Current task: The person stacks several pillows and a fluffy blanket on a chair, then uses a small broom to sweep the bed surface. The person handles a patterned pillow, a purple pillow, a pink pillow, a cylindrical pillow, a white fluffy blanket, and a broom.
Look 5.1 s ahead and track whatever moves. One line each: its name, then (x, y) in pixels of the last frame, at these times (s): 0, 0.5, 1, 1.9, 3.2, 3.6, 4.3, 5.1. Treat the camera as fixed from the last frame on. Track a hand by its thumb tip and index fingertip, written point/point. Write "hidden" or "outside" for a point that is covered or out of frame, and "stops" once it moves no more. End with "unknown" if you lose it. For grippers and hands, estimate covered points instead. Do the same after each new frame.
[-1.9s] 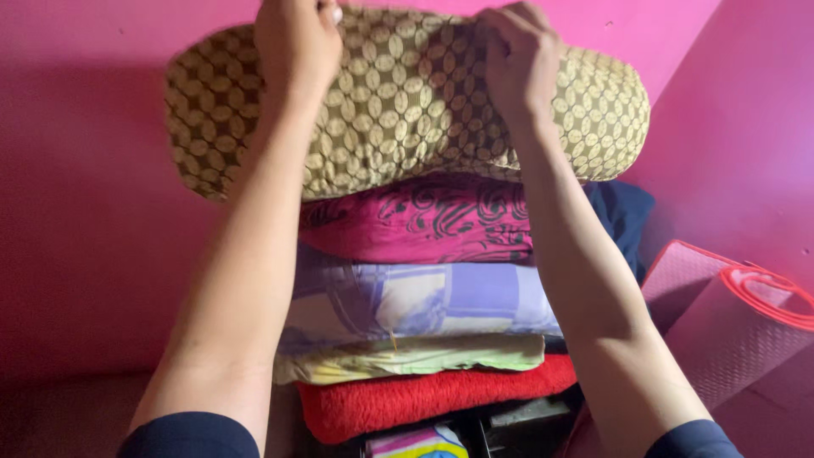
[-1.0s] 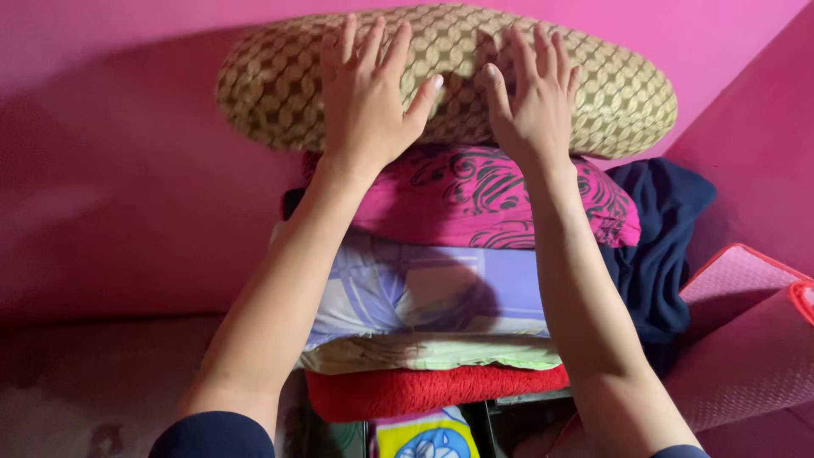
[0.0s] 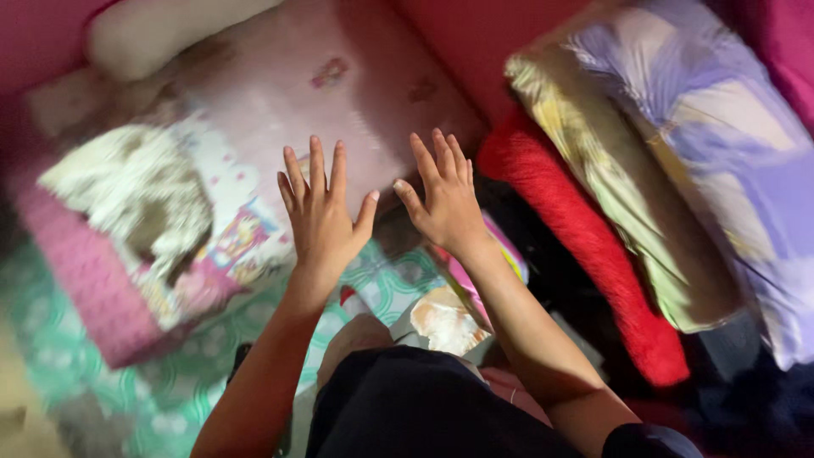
left hand: (373, 194)/(338, 144) (150, 287)/(70, 266) (8, 298)/outside outside outside outside outside (120, 34)/(113, 4)
right hand: (398, 186)/(416, 136) (193, 248)/(184, 195) (71, 246)/(58, 191) outside outside outside outside (104, 30)/(125, 17)

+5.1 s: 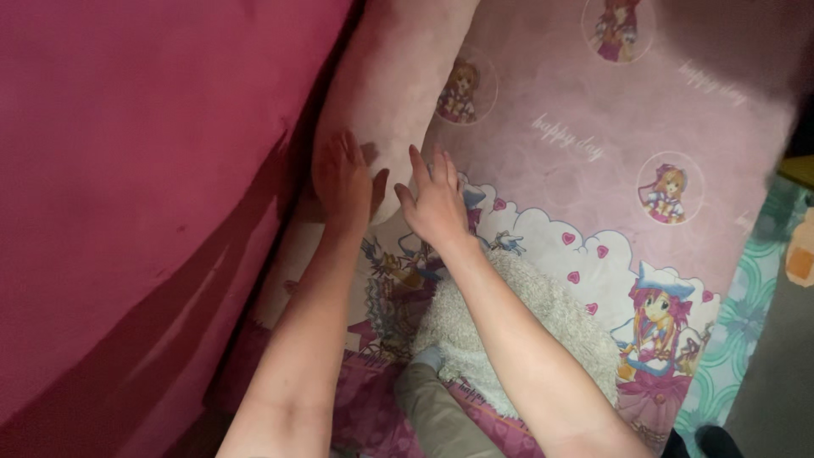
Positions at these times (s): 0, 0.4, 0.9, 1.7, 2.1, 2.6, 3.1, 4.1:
white cylindrical pillow: (401, 70) (399, 94) (362, 270) (376, 317) outside outside outside outside
left hand: (382, 175)/(346, 133) (377, 170)/(378, 168) (315, 397)/(304, 381) (337, 372)/(337, 345) outside outside outside outside
right hand: (399, 190)/(415, 145) (409, 186)/(425, 143) (429, 228)/(419, 177) (443, 279)/(428, 273) outside outside outside outside

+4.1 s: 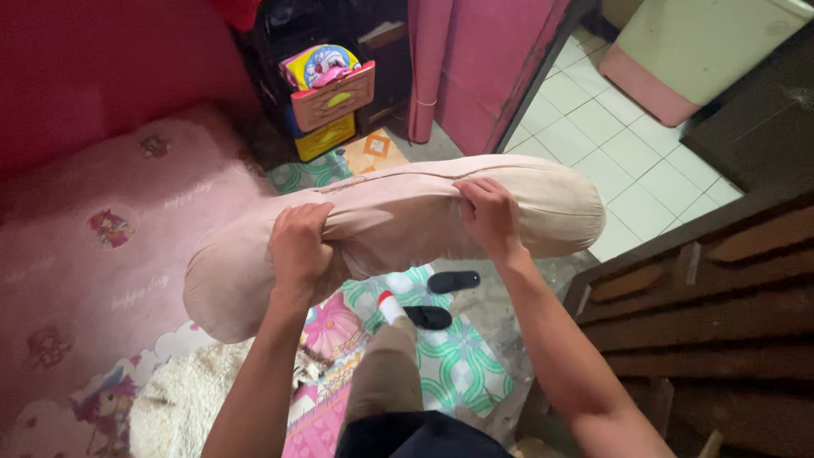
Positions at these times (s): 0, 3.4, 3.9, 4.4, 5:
white cylindrical pillow: (397, 223) outside outside outside outside
left hand: (318, 236)/(331, 208) outside unknown
right hand: (468, 198)/(456, 185) outside unknown

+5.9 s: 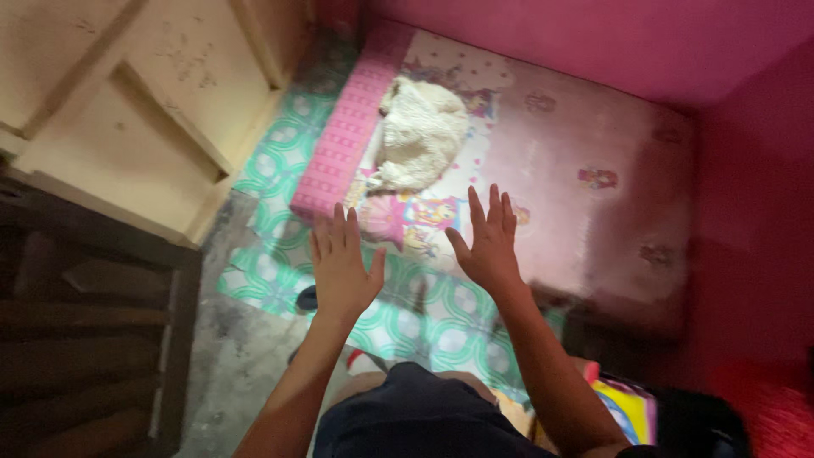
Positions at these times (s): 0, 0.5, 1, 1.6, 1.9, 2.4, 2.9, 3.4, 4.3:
left hand: (384, 249)/(350, 210) (345, 175)/(320, 135) (340, 83)/(318, 46) outside outside outside outside outside (415, 51)/(436, 43)
right hand: (449, 233)/(472, 190) (400, 162)/(420, 123) (401, 77)/(425, 41) (361, 44)/(395, 18) (329, 20)/outside outside (391, 1)/outside (401, 21)/(426, 24) (415, 91)/(436, 96)

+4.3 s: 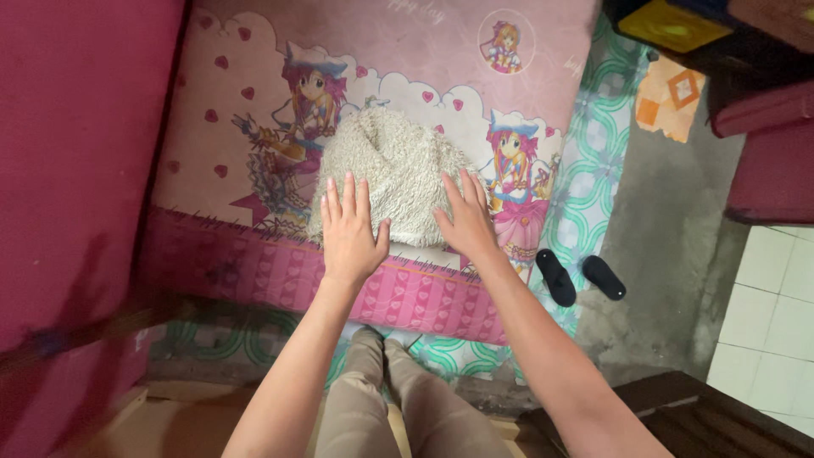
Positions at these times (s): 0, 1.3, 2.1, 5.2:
white fluffy blanket: (397, 176) (382, 183) (472, 293) (292, 53)
left hand: (386, 220)/(360, 179) (415, 230)/(401, 202) (570, 265)/(630, 236) unknown
right hand: (437, 211)/(445, 174) (431, 211)/(424, 199) (498, 266)/(509, 231) (622, 153)/(614, 160)

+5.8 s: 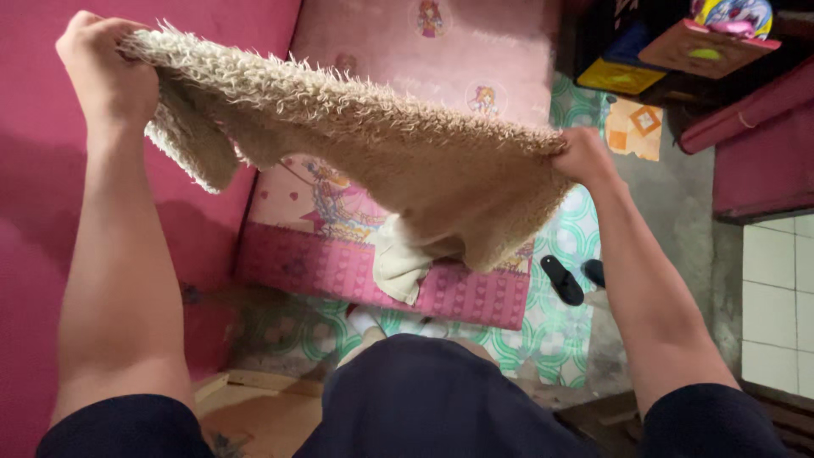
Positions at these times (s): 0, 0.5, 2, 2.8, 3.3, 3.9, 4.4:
white fluffy blanket: (375, 153) (393, 226) (400, 215) (415, 235) (430, 186) (462, 161) (485, 170)
left hand: (124, 62)/(139, 39) (261, 240)/(264, 236) (344, 196)/(328, 178) (407, 231)/(398, 233) (425, 203)/(426, 206) (523, 145)/(527, 145) (512, 123)/(527, 130)
right hand: (545, 153)/(548, 141) (500, 255)/(500, 252) (467, 198)/(480, 177) (446, 236)/(440, 239) (477, 197)/(458, 198) (567, 145)/(554, 127) (524, 198)/(579, 138)

